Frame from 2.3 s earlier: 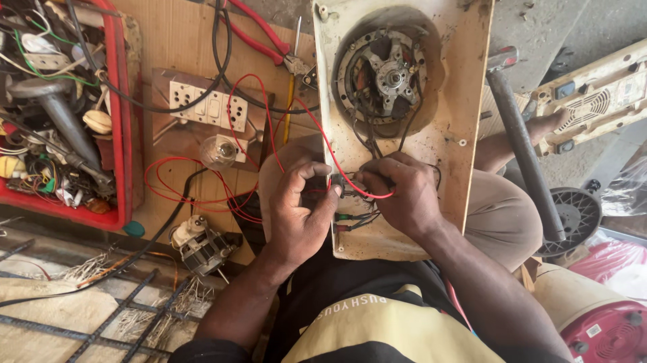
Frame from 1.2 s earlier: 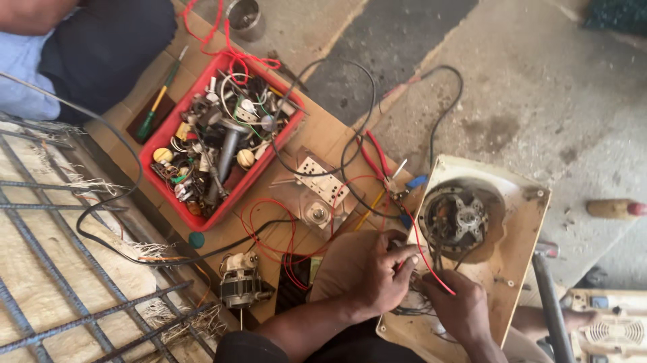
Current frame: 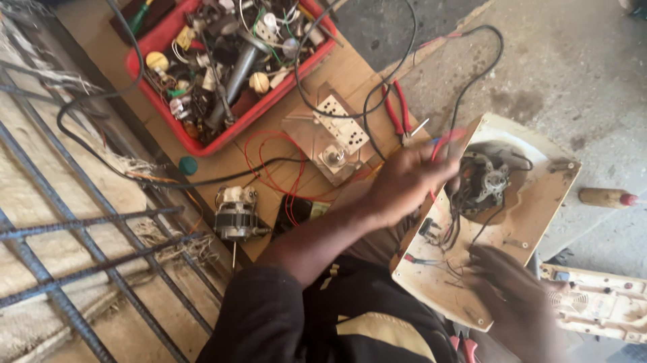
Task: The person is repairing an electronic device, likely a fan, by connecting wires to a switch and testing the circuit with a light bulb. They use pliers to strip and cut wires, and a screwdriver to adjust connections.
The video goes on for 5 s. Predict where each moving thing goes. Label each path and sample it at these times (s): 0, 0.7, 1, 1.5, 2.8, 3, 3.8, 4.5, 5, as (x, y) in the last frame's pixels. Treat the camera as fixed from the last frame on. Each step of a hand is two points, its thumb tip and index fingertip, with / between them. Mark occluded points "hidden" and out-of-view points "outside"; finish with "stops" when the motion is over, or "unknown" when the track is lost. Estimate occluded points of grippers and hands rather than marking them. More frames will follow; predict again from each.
cream plastic appliance housing with motor: (485, 217) (479, 223) (452, 215) (481, 184) (459, 215) (458, 211) (523, 204) (468, 213) (458, 204)
red test lead wire: (439, 146) (479, 117) stops
blue-handled wire stripper: (419, 156) (419, 156) (419, 156) (419, 156) (419, 156) (419, 156) (419, 156) (415, 166) (359, 139)
left hand: (453, 159)/(455, 140) (415, 238)/(419, 227) (390, 239)/(390, 219) (415, 167)/(419, 151) (388, 209)/(388, 194) (404, 245)/(409, 232) (351, 229)/(351, 217) (433, 200)/(438, 185) (360, 150)/(360, 145)
right hand: (479, 283)/(480, 259) (495, 318)/(496, 303) (470, 329)/(470, 310) (471, 320)/(473, 300) (512, 336)/(522, 336) (519, 346)/(521, 340) (558, 303)/(569, 293) (529, 311)/(541, 307) (517, 307)/(518, 298)

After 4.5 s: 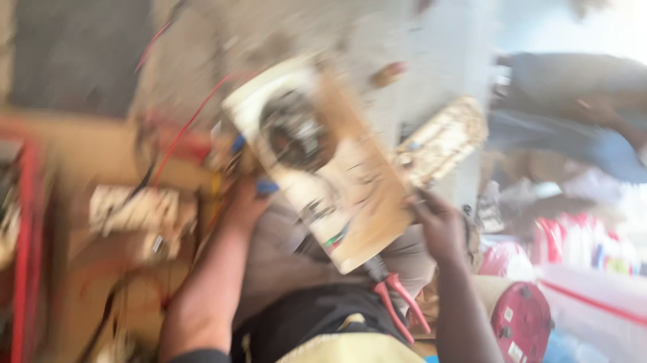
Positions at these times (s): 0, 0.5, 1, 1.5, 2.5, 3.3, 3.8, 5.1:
cream plastic appliance housing with motor: (321, 163) (304, 172) (332, 170) (332, 170) (324, 170) (327, 162) (331, 162) (325, 161)
blue-handled wire stripper: (248, 169) (170, 200) (301, 247) (334, 231) (382, 260) (369, 252) (367, 250) (396, 263)
bunch of thin wire pieces: (338, 254) (338, 254) (338, 254) (353, 232) (369, 208) (369, 203) (369, 206) (387, 198)
left hand: (286, 183)/(278, 167) (176, 215)/(174, 209) (267, 283)/(262, 265) (294, 281)/(294, 275) (342, 229)/(339, 215) (349, 222)/(342, 217) (348, 216)/(340, 214) (355, 223)/(356, 197)
right hand: (410, 201)/(415, 187) (399, 211)/(397, 199) (350, 276)/(333, 236) (354, 245)/(338, 233) (381, 291)/(393, 240) (379, 283)/(394, 244) (383, 273)/(392, 249) (398, 296)/(411, 243)

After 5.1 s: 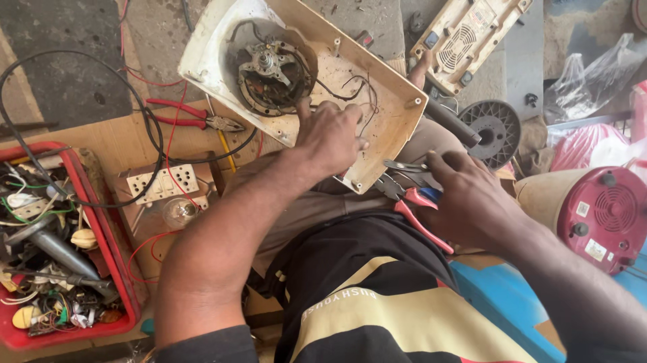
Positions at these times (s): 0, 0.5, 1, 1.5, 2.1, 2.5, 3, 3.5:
cream plastic appliance housing with motor: (306, 89) (307, 96) (309, 98) (309, 97) (310, 93) (304, 73) stops
blue-handled wire stripper: (417, 179) (386, 170) (394, 161) (391, 162) (395, 153) (480, 145) (522, 172) (524, 164)
bunch of thin wire pieces: (370, 109) (364, 110) (375, 107) (377, 107) (356, 93) (345, 79) hidden hidden
left hand: (365, 148)/(360, 119) (363, 145)/(356, 129) (375, 142)/(367, 132) (377, 144)/(370, 133) (378, 124)/(367, 118) (368, 88)/(353, 84) (577, 110)/(557, 25) (320, 120)/(317, 99)
right hand: (422, 213)/(430, 154) (406, 195)/(406, 142) (413, 174)/(414, 138) (412, 174)/(411, 143) (407, 155)/(405, 138) (452, 170)/(474, 133) (492, 177)/(494, 169) (507, 174)/(499, 156)

